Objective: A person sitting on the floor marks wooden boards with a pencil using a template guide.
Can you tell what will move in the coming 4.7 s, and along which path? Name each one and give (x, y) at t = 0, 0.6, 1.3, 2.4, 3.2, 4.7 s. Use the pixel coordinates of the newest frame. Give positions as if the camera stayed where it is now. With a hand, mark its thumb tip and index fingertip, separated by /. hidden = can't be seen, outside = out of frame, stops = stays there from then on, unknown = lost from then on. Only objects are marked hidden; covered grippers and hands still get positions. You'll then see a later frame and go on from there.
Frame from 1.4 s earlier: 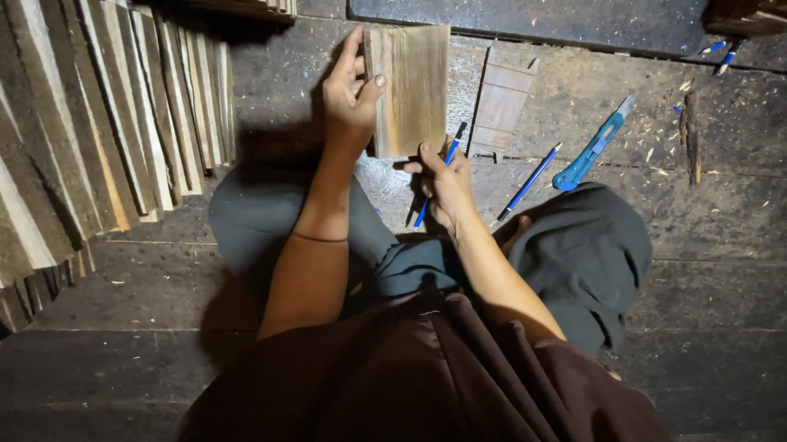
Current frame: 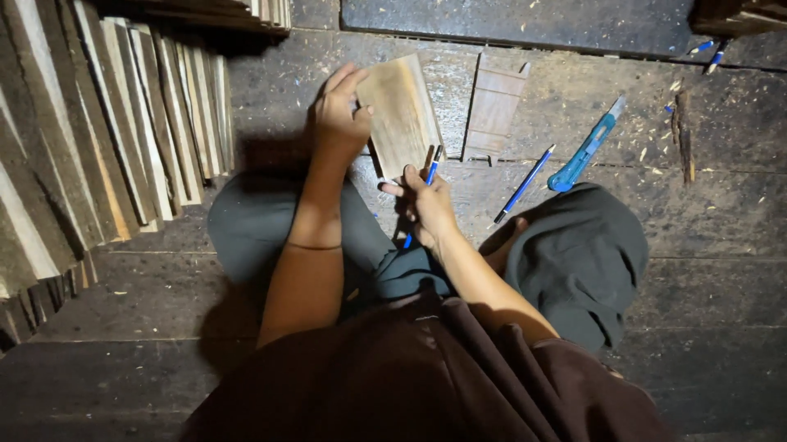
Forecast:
rectangular wooden board: (400, 117) (397, 96) stops
tapered notched wooden template: (496, 107) (496, 107) (457, 109) (401, 95) stops
blue pencil: (423, 199) (455, 159) (479, 137) (425, 139) (510, 139) (463, 97)
left hand: (361, 112)/(368, 72) (393, 168)/(367, 67) (386, 138)/(366, 64) (380, 121)/(372, 69) (408, 154)/(403, 90) (403, 148)/(395, 84)
right hand: (405, 166)/(409, 183) (422, 145)/(419, 168) (436, 150)/(485, 116) (407, 140)/(424, 120) (534, 114)/(498, 109) (455, 84)/(454, 74)

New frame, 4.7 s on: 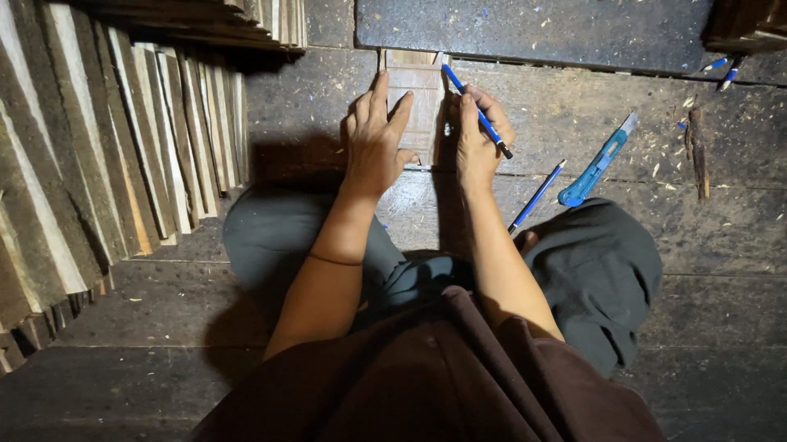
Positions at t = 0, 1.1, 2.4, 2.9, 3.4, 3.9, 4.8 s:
blue pencil: (476, 110) (485, 88) (474, 168) (474, 185) (488, 178) (427, 214) (386, 103)
left hand: (415, 159)/(408, 97) (409, 154)/(408, 100) (412, 158)/(409, 100) (413, 159)/(412, 101) (415, 156)/(411, 99) (397, 94)/(399, 91) (383, 54)/outside
right hand: (468, 98)/(467, 88) (473, 73)/(469, 93) (461, 155)/(462, 166) (468, 176)/(465, 187) (473, 166)/(467, 181) (411, 203)/(404, 196) (367, 155)/(373, 126)

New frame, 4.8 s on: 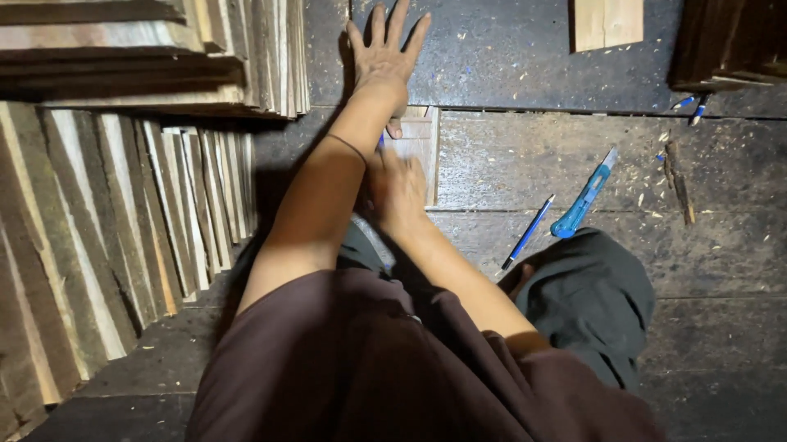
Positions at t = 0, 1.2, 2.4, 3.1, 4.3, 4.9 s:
blue pencil: (381, 150) (393, 235) (396, 263) (390, 233) (389, 267) (459, 138)
left hand: (377, 107)/(426, 13) (399, 130)/(414, 16) (398, 133)/(417, 15) (391, 129)/(418, 18) (391, 127)/(421, 17) (404, 186)/(403, 144)
right hand: (366, 196)/(370, 171) (394, 217)/(386, 200) (395, 249)/(394, 248) (382, 211)/(389, 217) (395, 250)/(388, 237) (428, 125)/(437, 123)

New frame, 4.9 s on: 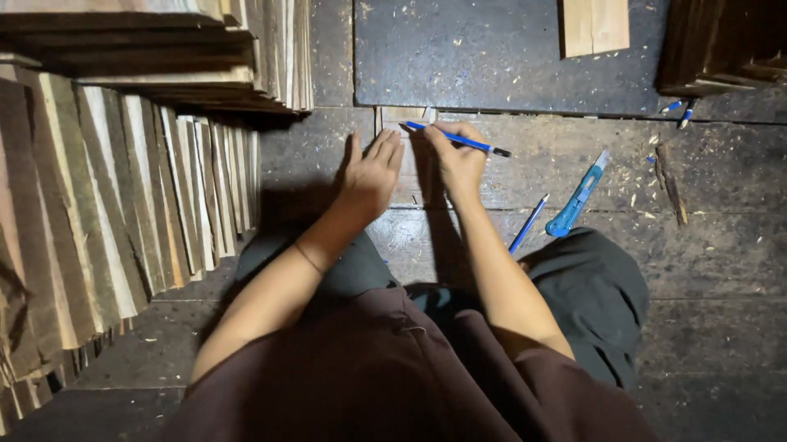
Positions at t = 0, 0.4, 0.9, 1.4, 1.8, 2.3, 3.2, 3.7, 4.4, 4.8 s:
tapered notched wooden template: (409, 161) (406, 158) (407, 157) (408, 157) (408, 160) (408, 158) (408, 159) (405, 158) (398, 181) (407, 158)
blue pencil: (456, 139) (433, 122) (434, 119) (437, 99) (442, 68) (438, 113) (445, 114) (418, 173) (398, 202) (418, 169)
left hand: (404, 187)/(403, 145) (401, 194)/(402, 144) (402, 191)/(400, 147) (405, 196)/(402, 144) (408, 196)/(399, 143) (404, 195)/(398, 139) (405, 195)/(403, 144) (400, 188)/(390, 149) (397, 201)/(387, 169) (375, 165)/(371, 137)
right hand: (426, 127)/(435, 125) (405, 112)/(411, 110) (408, 115)/(413, 121) (407, 106)/(412, 106) (430, 107)/(427, 98) (409, 108)/(415, 112) (423, 113)/(429, 112) (405, 192)/(422, 160) (384, 236)/(413, 184) (395, 202)/(430, 162)

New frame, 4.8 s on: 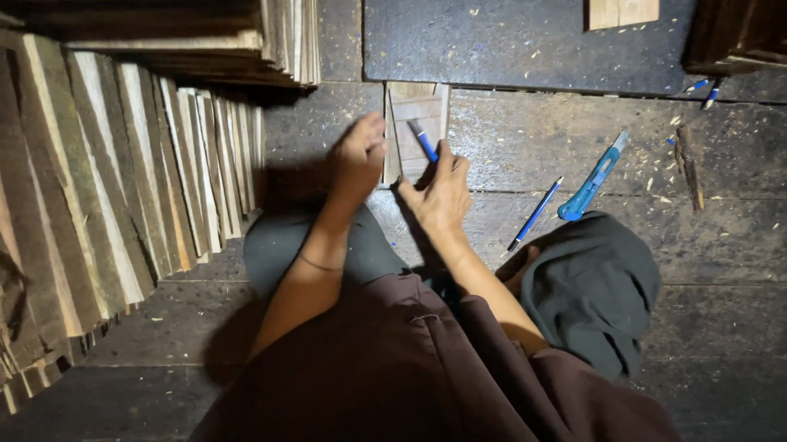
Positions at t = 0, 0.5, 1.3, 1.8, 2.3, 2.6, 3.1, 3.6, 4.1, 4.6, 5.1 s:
blue pencil: (429, 150) (433, 160) (426, 153) (427, 156) (464, 165) (459, 188) (402, 191) (395, 157) (395, 201) (401, 236) (400, 222)
left hand: (385, 145)/(381, 116) (383, 142)/(378, 113) (397, 154)/(390, 108) (397, 153)/(391, 104) (394, 119)/(389, 91) (404, 111)/(396, 54) (406, 111)/(416, 4) stops
right hand: (404, 185)/(442, 142) (400, 198)/(444, 160) (392, 186)/(436, 147) (404, 183)/(436, 149) (455, 165)/(451, 176) (454, 185)/(453, 178) (395, 176)/(404, 184) (387, 148)/(394, 149) (388, 187)/(392, 189) (395, 220)/(402, 229) (394, 206)/(395, 202)

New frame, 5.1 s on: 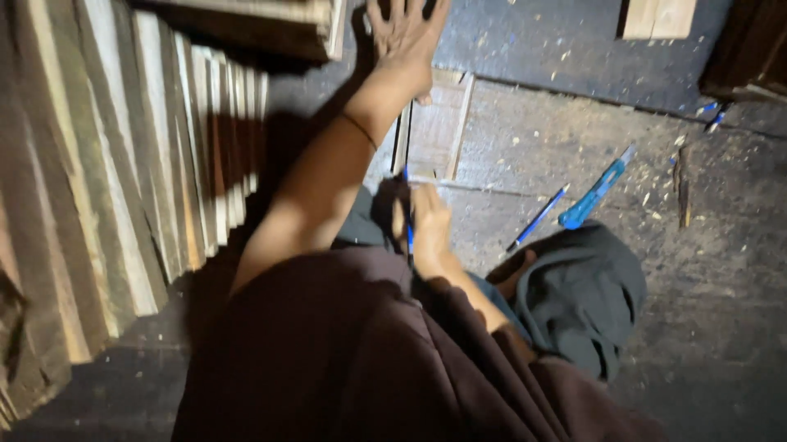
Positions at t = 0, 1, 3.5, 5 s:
rectangular wooden board: (433, 124) (433, 124) (445, 165) hidden
tapered notched wooden template: (434, 128) (441, 130) (514, 239) (514, 239)
blue pencil: (408, 216) (396, 156) hidden hidden
left hand: (423, 101)/outside (421, 89)/outside (449, 220)/(425, 152) outside
right hand: (403, 199)/(405, 195) (415, 133)/(409, 120) unknown

